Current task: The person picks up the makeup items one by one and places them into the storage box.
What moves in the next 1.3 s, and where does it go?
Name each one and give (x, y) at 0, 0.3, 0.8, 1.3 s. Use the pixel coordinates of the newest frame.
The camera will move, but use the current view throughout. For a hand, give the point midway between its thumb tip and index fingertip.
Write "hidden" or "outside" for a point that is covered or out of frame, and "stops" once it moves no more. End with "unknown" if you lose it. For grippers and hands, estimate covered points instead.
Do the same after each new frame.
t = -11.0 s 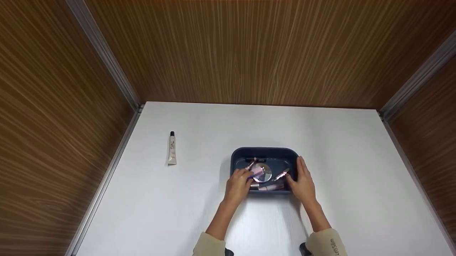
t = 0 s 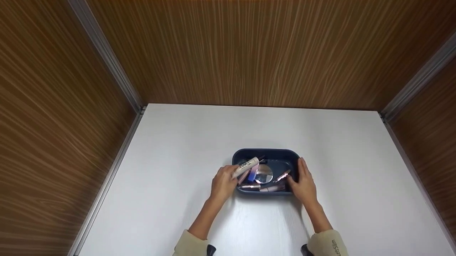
cream tube with black cap: (247, 166) (252, 168) (256, 169) (258, 170)
left hand: (241, 170) (247, 170) (249, 173) (251, 174)

